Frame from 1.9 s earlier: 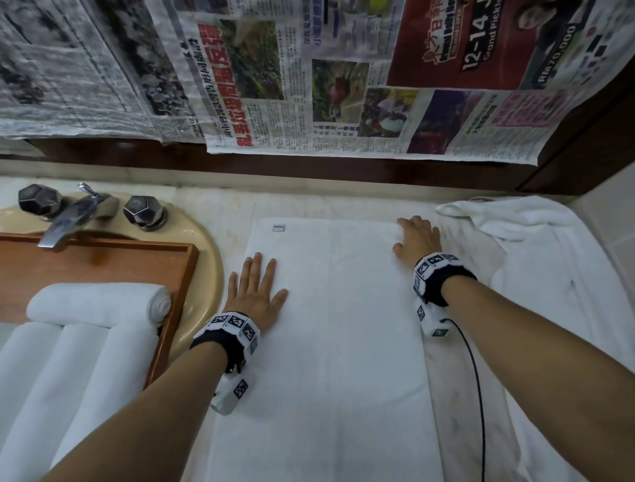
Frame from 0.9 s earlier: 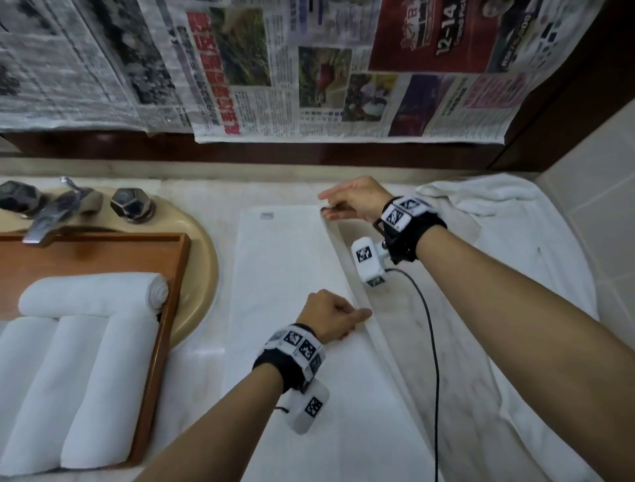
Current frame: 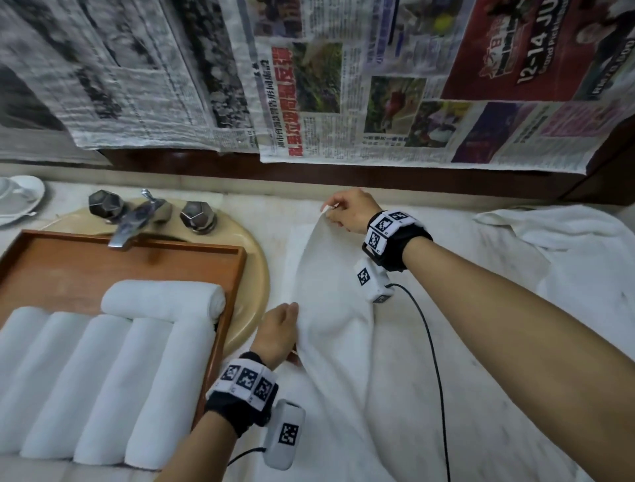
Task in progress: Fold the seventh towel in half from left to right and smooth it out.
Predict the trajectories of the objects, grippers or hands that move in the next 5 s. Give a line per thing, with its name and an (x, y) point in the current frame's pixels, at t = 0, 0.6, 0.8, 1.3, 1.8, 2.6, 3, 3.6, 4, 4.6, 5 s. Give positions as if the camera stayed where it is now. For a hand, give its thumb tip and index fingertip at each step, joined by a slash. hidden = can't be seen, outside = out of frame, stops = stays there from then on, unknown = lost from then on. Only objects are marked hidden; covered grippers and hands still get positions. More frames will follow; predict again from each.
white hand towel: (332, 358) (324, 344) (324, 345) (322, 347) (321, 350) (329, 368) (327, 392) (326, 391) (324, 391) (323, 411) (318, 420)
left hand: (294, 303)/(300, 326) (289, 299)/(285, 309) (285, 300)/(284, 310) (275, 305)/(277, 314) (280, 306)/(276, 318) (299, 297)/(285, 314) (353, 428)/(340, 453) (367, 453)/(348, 451) (320, 447)/(312, 449) outside outside
right hand: (327, 213)/(322, 213) (326, 231)/(315, 227) (322, 225)/(319, 225) (318, 231)/(316, 227) (335, 264)/(336, 233) (364, 323)/(355, 298) (363, 387)/(360, 344) (367, 399)/(361, 350) (366, 401)/(361, 350) (366, 399)/(371, 350) (345, 450)/(369, 472)

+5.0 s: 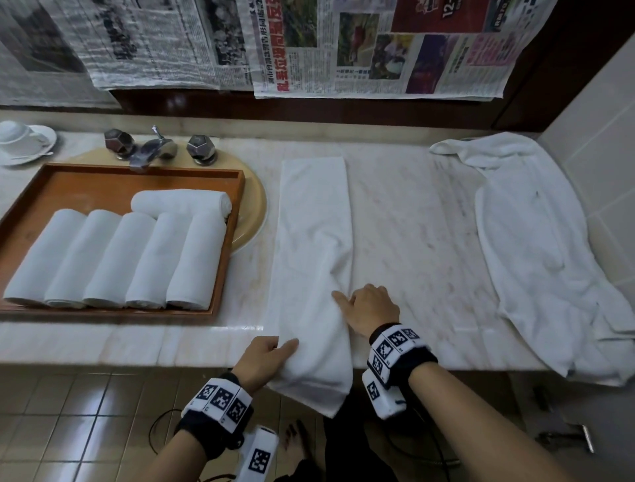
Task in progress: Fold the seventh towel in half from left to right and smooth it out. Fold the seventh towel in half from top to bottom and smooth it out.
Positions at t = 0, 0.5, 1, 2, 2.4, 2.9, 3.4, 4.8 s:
left hand: (302, 342)/(291, 360) (277, 344)/(274, 352) (273, 338)/(270, 355) (276, 344)/(271, 363) (264, 353)/(265, 365) (266, 357)/(263, 371) (274, 322)/(265, 335) (310, 234)/(303, 214)
right hand: (335, 295)/(353, 315) (333, 310)/(352, 299) (338, 329)/(356, 307) (272, 293)/(269, 301) (275, 296)/(274, 302) (278, 296)/(271, 299) (287, 279)/(273, 284) (325, 251)/(331, 221)

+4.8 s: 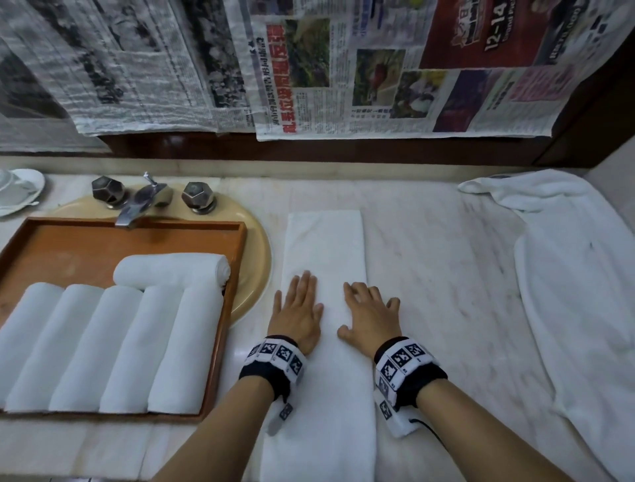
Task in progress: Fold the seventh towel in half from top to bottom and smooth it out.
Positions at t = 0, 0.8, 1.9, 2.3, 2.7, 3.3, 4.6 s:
white hand towel: (325, 338) (343, 289) (345, 333) (344, 335) (345, 333) stops
left hand: (323, 301)/(315, 274) (334, 222)/(329, 200) (319, 373)/(314, 338) (320, 394)/(313, 356) (292, 389)/(294, 378) (298, 402)/(300, 391) (297, 404)/(288, 406)
right hand: (341, 322)/(347, 282) (355, 235)/(364, 211) (366, 386)/(374, 348) (363, 391)/(371, 350) (326, 364)/(303, 350) (313, 356)/(310, 357) (300, 350)/(292, 325)

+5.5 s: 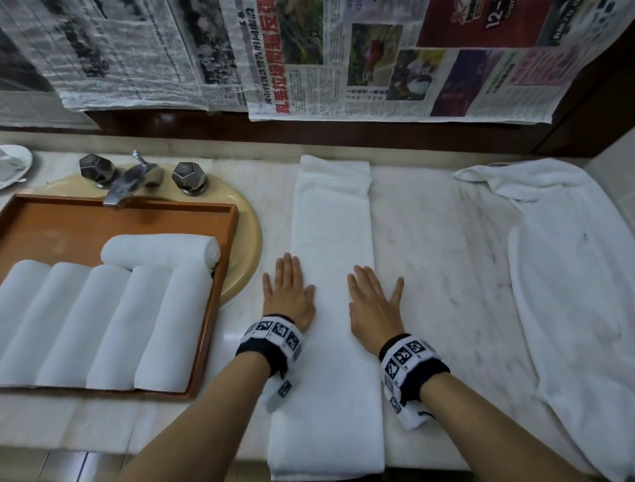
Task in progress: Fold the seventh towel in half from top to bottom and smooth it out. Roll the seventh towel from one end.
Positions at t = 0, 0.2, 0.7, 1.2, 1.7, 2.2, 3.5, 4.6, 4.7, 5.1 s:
white hand towel: (330, 303) (329, 296) (330, 286) (329, 289) (329, 302) stops
left hand: (305, 282)/(288, 257) (308, 272)/(293, 246) (317, 283)/(313, 253) (285, 336)/(272, 304) (297, 393)/(293, 350) (288, 390)/(291, 358) (281, 402)/(281, 401) (290, 409)/(291, 393) (290, 410)/(291, 396) (289, 391)/(293, 388)
right hand: (356, 305)/(353, 276) (345, 291)/(353, 260) (345, 296)/(350, 265) (374, 348)/(397, 321) (352, 397)/(361, 351) (346, 402)/(348, 367) (370, 409)/(370, 411) (360, 415)/(358, 408) (364, 411)/(359, 401) (373, 401)/(366, 404)

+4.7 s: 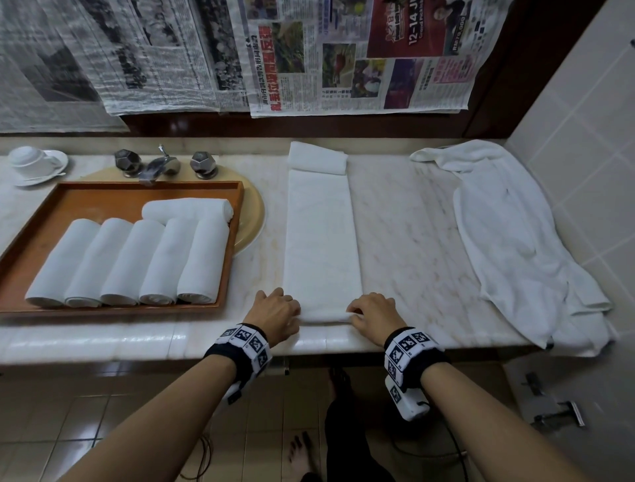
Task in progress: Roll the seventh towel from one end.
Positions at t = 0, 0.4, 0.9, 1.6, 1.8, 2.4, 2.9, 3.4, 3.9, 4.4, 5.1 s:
left hand: (296, 314)/(296, 309) (294, 303)/(297, 303) (306, 313)/(301, 306) (300, 298)/(298, 298) (296, 298)/(302, 298) (289, 328)/(298, 315) (302, 294)/(303, 293) (303, 330)/(304, 316) (300, 310)/(308, 303) (307, 304)/(314, 298) (306, 302)/(317, 292)
right hand: (352, 310)/(348, 309) (359, 306)/(354, 309) (346, 341)/(346, 329) (356, 302)/(353, 303) (355, 314)/(350, 309) (360, 319)/(344, 307) (349, 298)/(344, 297) (343, 319)/(336, 309) (351, 317)/(333, 305) (335, 319)/(326, 298) (339, 311)/(325, 298)

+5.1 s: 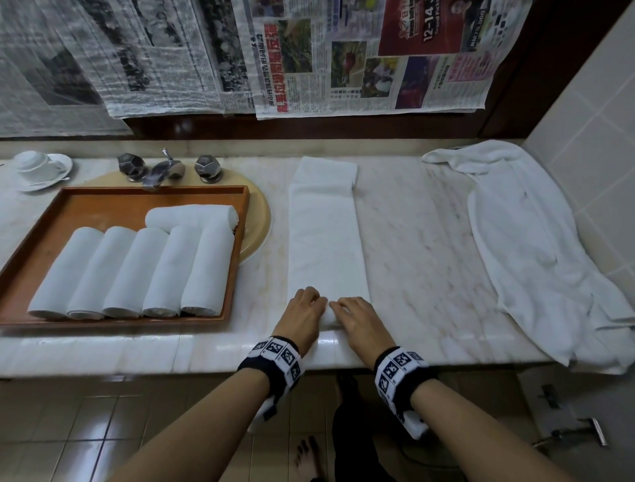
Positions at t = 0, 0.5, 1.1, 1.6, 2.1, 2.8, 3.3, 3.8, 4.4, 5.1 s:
white hand towel: (326, 246) (328, 246) (328, 249) (328, 257) (329, 254) (328, 262) (331, 261) (329, 261) (328, 269) (324, 268)
left hand: (313, 314)/(325, 304) (318, 307)/(332, 294) (316, 322)/(328, 308) (323, 333)/(331, 315) (324, 326)/(331, 307) (317, 341)/(331, 313) (318, 334)/(331, 303) (324, 307)/(334, 287) (324, 303)/(329, 291) (318, 305)/(327, 286)
right hand: (349, 324)/(333, 310) (339, 338)/(338, 305) (344, 334)/(338, 305) (348, 331)/(337, 309) (351, 321)/(338, 308) (348, 316)/(336, 297) (353, 309)/(340, 294) (354, 311)/(344, 302) (351, 313)/(339, 303) (349, 311)/(334, 292)

